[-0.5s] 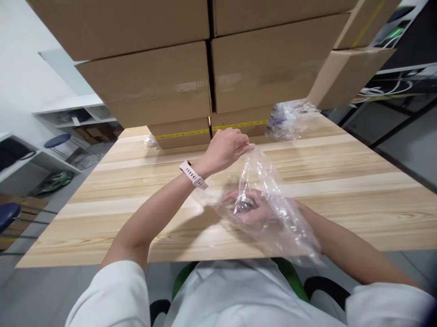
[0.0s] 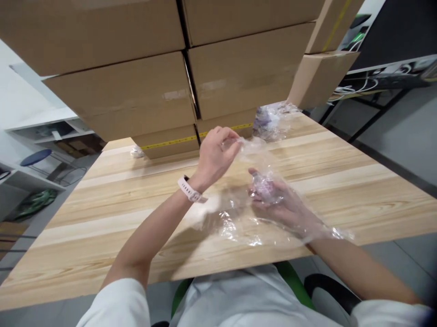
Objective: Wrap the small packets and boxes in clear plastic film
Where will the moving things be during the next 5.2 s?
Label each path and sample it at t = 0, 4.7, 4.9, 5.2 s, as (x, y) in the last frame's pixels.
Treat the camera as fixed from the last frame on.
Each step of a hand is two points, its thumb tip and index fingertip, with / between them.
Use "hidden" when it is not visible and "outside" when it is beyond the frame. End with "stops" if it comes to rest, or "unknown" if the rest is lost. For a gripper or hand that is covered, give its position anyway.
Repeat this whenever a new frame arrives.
clear plastic film sheet: hidden (135, 172) (147, 192) (161, 194)
film-wrapped green and silver box: hidden hidden (146, 167) (157, 171)
left hand: (238, 146)/(239, 146) (135, 167)/(138, 168) (147, 183)/(151, 180) (149, 180)/(154, 178)
right hand: (264, 183)/(249, 177) (178, 199)/(171, 201) (177, 199)/(170, 200) (183, 187)/(179, 181)

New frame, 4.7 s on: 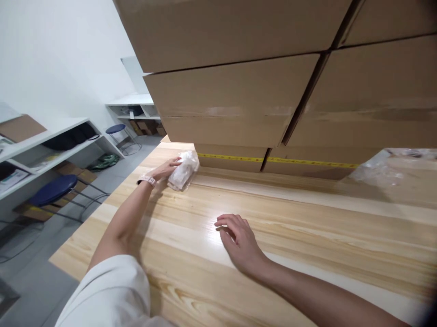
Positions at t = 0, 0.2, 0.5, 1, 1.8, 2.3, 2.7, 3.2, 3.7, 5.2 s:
clear plastic film sheet: (183, 173) (190, 199) (204, 211) (248, 257) (265, 236) (286, 246) (290, 277) (283, 275) (291, 256) (295, 268)
small silver and gold packets: hidden hidden hidden hidden (280, 241) (288, 247) (296, 286) (298, 283) (299, 280) (311, 271)
film-wrapped green and silver box: hidden (195, 172) (207, 183) (197, 186) stops
left hand: (185, 168)/(186, 168) (193, 191)/(196, 187) (197, 192)/(202, 190) (234, 267)/(248, 257) (227, 232)/(221, 208) (266, 240)/(276, 227) (269, 273)/(280, 276) (294, 295)/(310, 276) (300, 309)/(303, 312) outside/(252, 326)
right hand: (224, 231)/(215, 230) (223, 229)/(215, 227) (234, 218)/(231, 207) (256, 230)/(247, 218) (326, 256)/(318, 246) (306, 257)/(301, 236) (313, 306)/(303, 293) (309, 269)/(304, 267) (342, 246)/(333, 239) (386, 242)/(383, 240)

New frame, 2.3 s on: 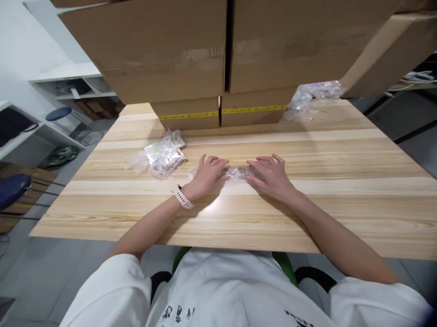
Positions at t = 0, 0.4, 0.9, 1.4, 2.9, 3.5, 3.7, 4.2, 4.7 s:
clear plastic film sheet: (236, 174) (234, 187) (232, 190) (238, 178) (241, 185) (248, 187) (249, 186) (246, 178) (237, 173)
small silver and gold packets: (236, 173) (236, 188) (236, 186) (237, 183) (244, 177) (240, 176) (241, 173) (248, 170) (263, 161)
left hand: (222, 174)/(229, 163) (222, 190)/(229, 189) (238, 198)/(247, 183) (239, 201)/(241, 202) (225, 220)/(209, 217) (236, 221)/(239, 183) (235, 219)/(238, 185) (227, 196)/(231, 186) (209, 162)/(209, 168)
right hand: (247, 175)/(245, 165) (245, 196)/(242, 193) (247, 180)/(247, 183) (270, 164)/(267, 163) (297, 157)/(297, 157) (235, 191)/(231, 172) (238, 185)/(234, 167) (250, 173)/(245, 167) (263, 169)/(261, 170)

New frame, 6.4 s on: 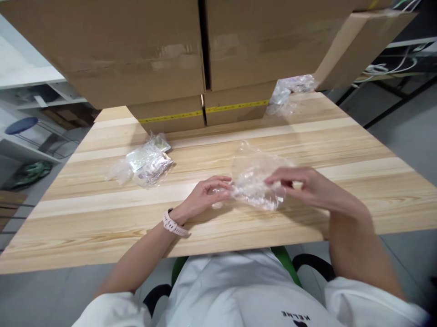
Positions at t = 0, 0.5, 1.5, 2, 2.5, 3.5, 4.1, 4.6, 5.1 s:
clear plastic film sheet: (257, 180) (254, 191) (289, 96) hidden hidden hidden hidden hidden hidden
clear plastic film sheet: (154, 169) (154, 169) (154, 169) (154, 169) (155, 164) (216, 196) (210, 210) (218, 176) (215, 165)
red, white and gold packets: (156, 170) (156, 170) (156, 170) (156, 170) (158, 165) (206, 198) (198, 189) (209, 175) (223, 164)
left hand: (232, 195)/(234, 192) (231, 201)/(232, 184) (223, 188)/(223, 177) (224, 190)/(227, 184) (167, 169)/(164, 159) (216, 179)/(218, 179) (194, 173)/(199, 168) (185, 164)/(183, 167) (172, 163)/(168, 160)
right hand: (273, 191)/(263, 186) (244, 208)/(240, 176) (286, 93)/(295, 92) unknown

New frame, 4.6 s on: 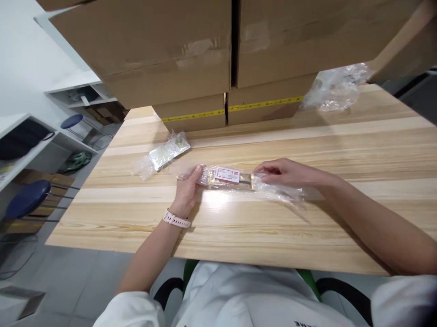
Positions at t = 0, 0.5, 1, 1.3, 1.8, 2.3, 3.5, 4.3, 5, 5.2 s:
clear plastic film sheet: (239, 182) (236, 169) (240, 170) (243, 170) (249, 179) (250, 182) (248, 186) (253, 204) (248, 202) (248, 202)
red, white and gold packets: (229, 178) (244, 168) (243, 168) (243, 168) (249, 173) (243, 174) (243, 170) (248, 160) (249, 153) (250, 153)
left hand: (204, 165)/(202, 167) (191, 163)/(188, 159) (209, 168)/(212, 171) (216, 174)/(214, 173) (207, 167)/(205, 172) (225, 178)/(224, 176) (229, 181)/(234, 171) (216, 228)/(223, 240) (222, 231)/(220, 227) (221, 232)/(225, 228)
right hand: (261, 180)/(255, 178) (278, 156)/(272, 155) (271, 155)/(269, 161) (260, 174)/(257, 164) (265, 159)/(266, 163) (262, 176)/(256, 175) (251, 172)/(244, 168) (253, 189)/(251, 193) (253, 173)/(252, 159) (258, 163)/(257, 166)

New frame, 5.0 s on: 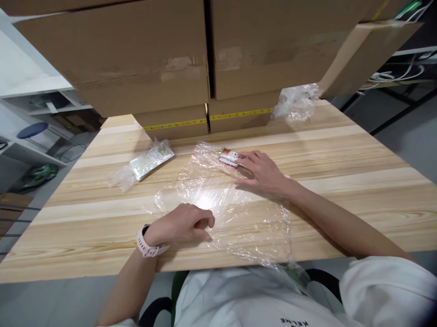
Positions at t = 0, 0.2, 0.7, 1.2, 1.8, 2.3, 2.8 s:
clear plastic film sheet: (232, 204) (232, 205) (235, 199) (229, 201) (235, 202) (230, 197) (222, 157)
red, white and gold packets: (231, 159) (232, 158) (243, 169) (243, 155) (225, 204) (226, 217) (244, 199)
left hand: (209, 236)/(207, 233) (208, 238)/(212, 233) (208, 228)/(192, 233) (211, 222)/(193, 225) (192, 182)/(192, 186) (198, 185)/(196, 191) (213, 195)/(213, 183)
right hand: (236, 177)/(234, 164) (239, 167)/(239, 170) (272, 138)/(269, 140) (240, 157)/(239, 149) (219, 211)/(213, 203) (224, 226)/(216, 217) (224, 181)/(217, 181)

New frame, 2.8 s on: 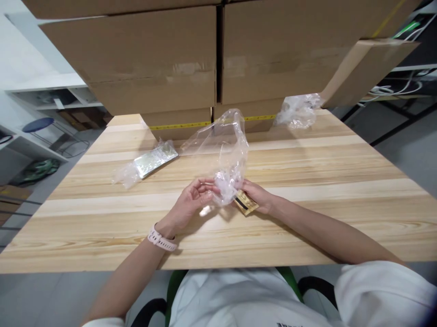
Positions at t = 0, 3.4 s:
left hand: (216, 195)/(215, 184) (179, 167)/(174, 158)

